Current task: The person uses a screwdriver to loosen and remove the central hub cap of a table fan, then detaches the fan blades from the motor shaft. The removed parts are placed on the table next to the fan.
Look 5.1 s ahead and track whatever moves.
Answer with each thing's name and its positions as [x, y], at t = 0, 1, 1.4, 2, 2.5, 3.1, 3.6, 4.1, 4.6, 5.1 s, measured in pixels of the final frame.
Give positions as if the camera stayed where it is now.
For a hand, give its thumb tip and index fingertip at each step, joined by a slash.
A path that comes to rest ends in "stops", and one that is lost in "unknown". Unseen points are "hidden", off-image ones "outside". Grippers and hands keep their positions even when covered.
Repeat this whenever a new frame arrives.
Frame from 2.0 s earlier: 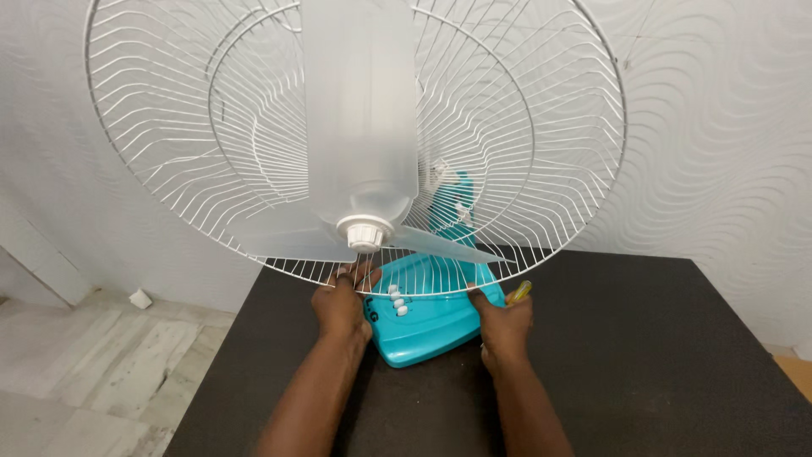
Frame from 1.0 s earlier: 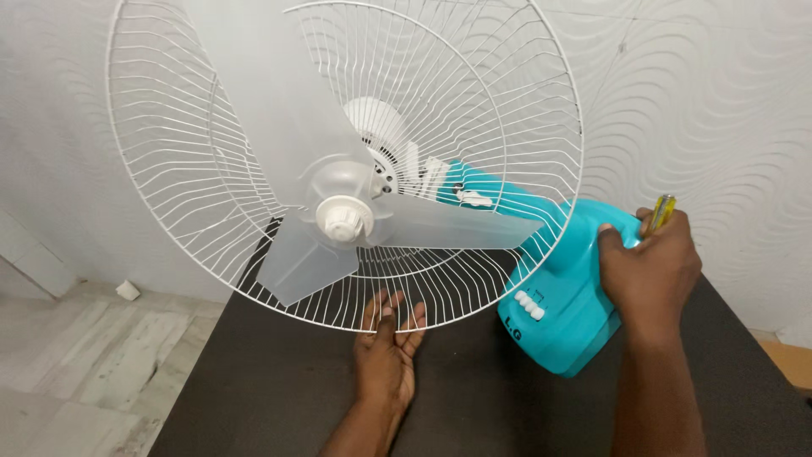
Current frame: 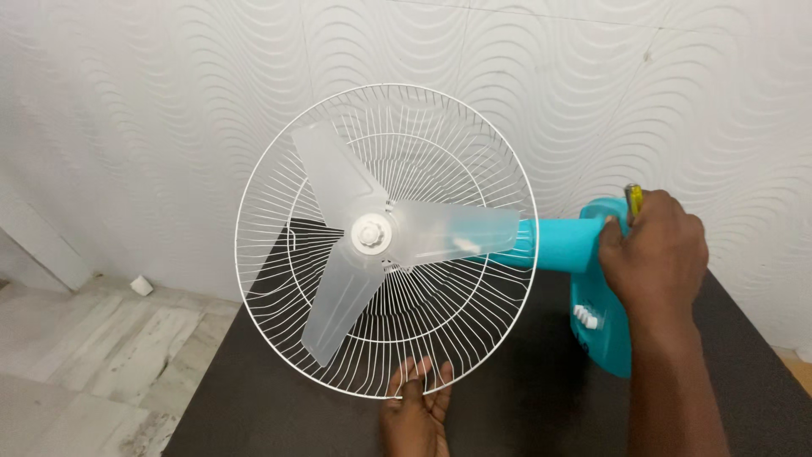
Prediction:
yellow-handled screwdriver: [634, 203] [624, 210] [627, 208] [555, 230] [429, 236] [432, 255] [433, 258] [435, 261] [435, 261] [434, 284]
translucent three-blade fan rotor: [373, 232] [368, 246] [374, 244] [372, 243] [372, 248] stops
white round hub cap: [370, 234] [367, 250] [374, 248] [373, 248] [371, 250] [377, 252] stops
left hand: [412, 373]/[412, 365] [440, 380]/[444, 371] [452, 369]/[460, 383] [381, 264]/[367, 235] [378, 261]/[364, 234] [394, 247]/[353, 258] [393, 243]/[351, 261] [391, 239]/[354, 264] [392, 252]/[354, 251] [391, 241]/[353, 263]
right hand: [612, 224]/[635, 226] [591, 250]/[639, 231] [598, 244]/[639, 231] [529, 226]/[553, 227] [397, 240]/[432, 238] [408, 248]/[438, 257] [410, 250]/[442, 264] [412, 251]/[441, 266] [410, 254]/[442, 265] [409, 270]/[431, 286]

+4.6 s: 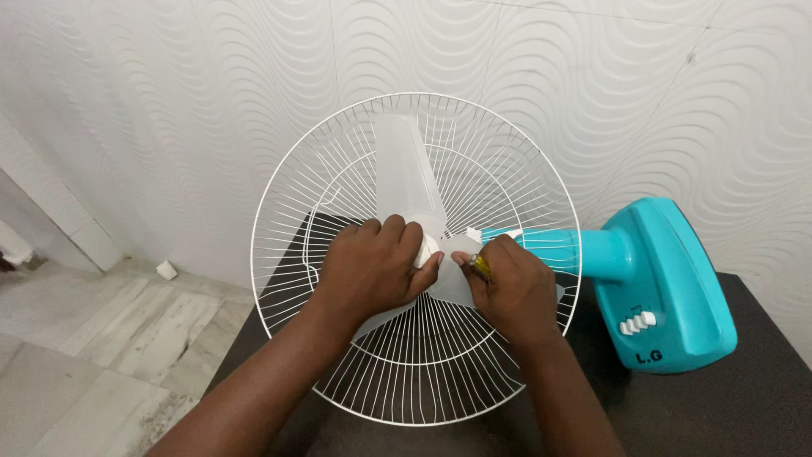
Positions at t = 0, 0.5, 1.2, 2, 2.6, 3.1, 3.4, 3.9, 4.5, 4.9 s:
yellow-handled screwdriver: [480, 265] [476, 289] [480, 277] [479, 277] [467, 311] [477, 295] [480, 286] [480, 287] [475, 291] [465, 296]
left hand: [437, 255]/[399, 252] [436, 244]/[397, 264] [442, 260]/[395, 259] [443, 263]/[396, 253] [439, 249]/[402, 268] [444, 272]/[403, 262] [442, 278]/[388, 262] [445, 279]/[395, 261] [450, 263]/[402, 266] [444, 245]/[403, 272]
right hand: [454, 258]/[487, 270] [452, 273]/[473, 291] [455, 267]/[489, 285] [455, 270]/[485, 283] [450, 295]/[462, 319] [457, 284]/[478, 303] [459, 276]/[483, 294] [458, 274]/[486, 293] [460, 274]/[480, 296] [457, 275]/[475, 304]

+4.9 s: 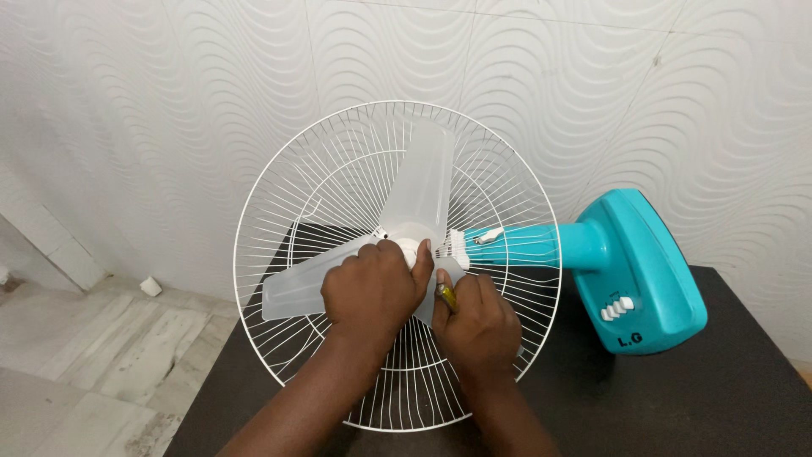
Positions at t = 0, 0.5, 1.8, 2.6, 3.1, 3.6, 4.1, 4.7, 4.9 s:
yellow-handled screwdriver: [448, 296] [452, 296] [407, 274] [398, 258] [396, 267] [397, 264] [394, 265] [452, 271] [462, 279]
left hand: [425, 247]/[386, 274] [430, 253]/[387, 272] [373, 230]/[363, 244] [373, 234]/[364, 245] [373, 233]/[365, 248] [372, 236]/[365, 254] [368, 250]/[363, 272] [364, 243]/[349, 258] [398, 255]/[367, 268]
right hand: [439, 275]/[458, 303] [441, 277]/[458, 301] [387, 266]/[423, 256] [379, 245]/[424, 263] [386, 247]/[423, 269] [390, 246]/[424, 266] [399, 249]/[426, 271] [443, 253]/[470, 243] [447, 269]/[464, 283]

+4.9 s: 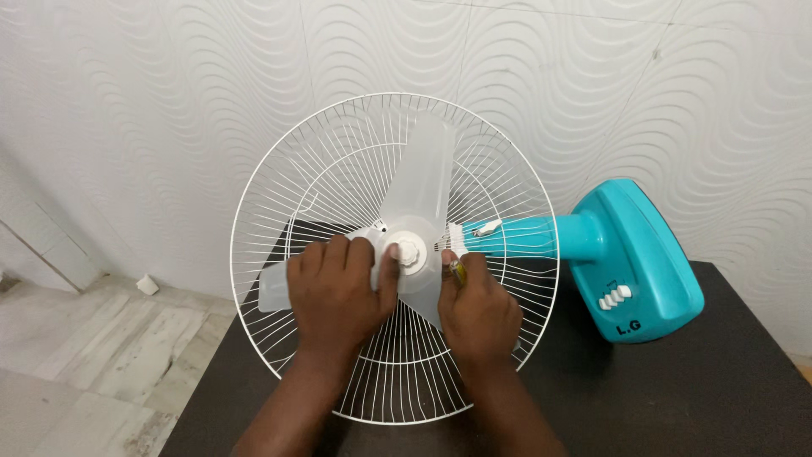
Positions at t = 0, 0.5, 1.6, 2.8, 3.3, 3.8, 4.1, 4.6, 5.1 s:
yellow-handled screwdriver: [459, 272] [451, 284] [454, 263] [451, 275] [428, 298] [430, 296] [438, 288] [450, 264] [451, 279]
left hand: [394, 247]/[363, 260] [425, 242]/[387, 270] [426, 255]/[377, 262] [417, 240]/[380, 265] [412, 230]/[377, 257] [407, 236]/[375, 263] [412, 236]/[376, 263] [423, 251]/[374, 250] [420, 260]/[380, 260]
right hand: [444, 261]/[462, 275] [441, 271]/[453, 288] [437, 256]/[463, 267] [432, 276]/[455, 268] [415, 298]/[434, 304] [417, 293]/[436, 301] [420, 287]/[440, 287] [454, 261]/[463, 258] [446, 262]/[455, 242]

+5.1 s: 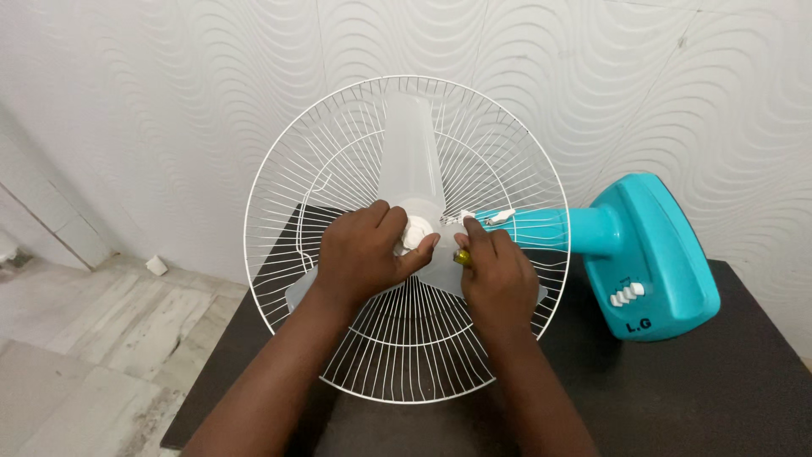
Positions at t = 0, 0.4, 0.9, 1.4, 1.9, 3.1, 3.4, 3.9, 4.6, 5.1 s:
yellow-handled screwdriver: [463, 258] [465, 263] [452, 269] [423, 279] [403, 251] [404, 245] [445, 246] [438, 338] [443, 377] [443, 377]
left hand: [433, 237]/[395, 235] [436, 246]/[395, 243] [416, 255]/[395, 235] [398, 266]/[392, 247] [396, 270]/[359, 238] [369, 259]/[365, 248] stops
right hand: [459, 241]/[469, 221] [464, 241]/[473, 221] [456, 241]/[467, 211] [405, 257]/[426, 225] [391, 243]/[428, 224] [385, 239]/[427, 231] [423, 227]/[446, 231] [453, 308]/[465, 310] [427, 254]/[444, 243] [387, 225]/[426, 229]

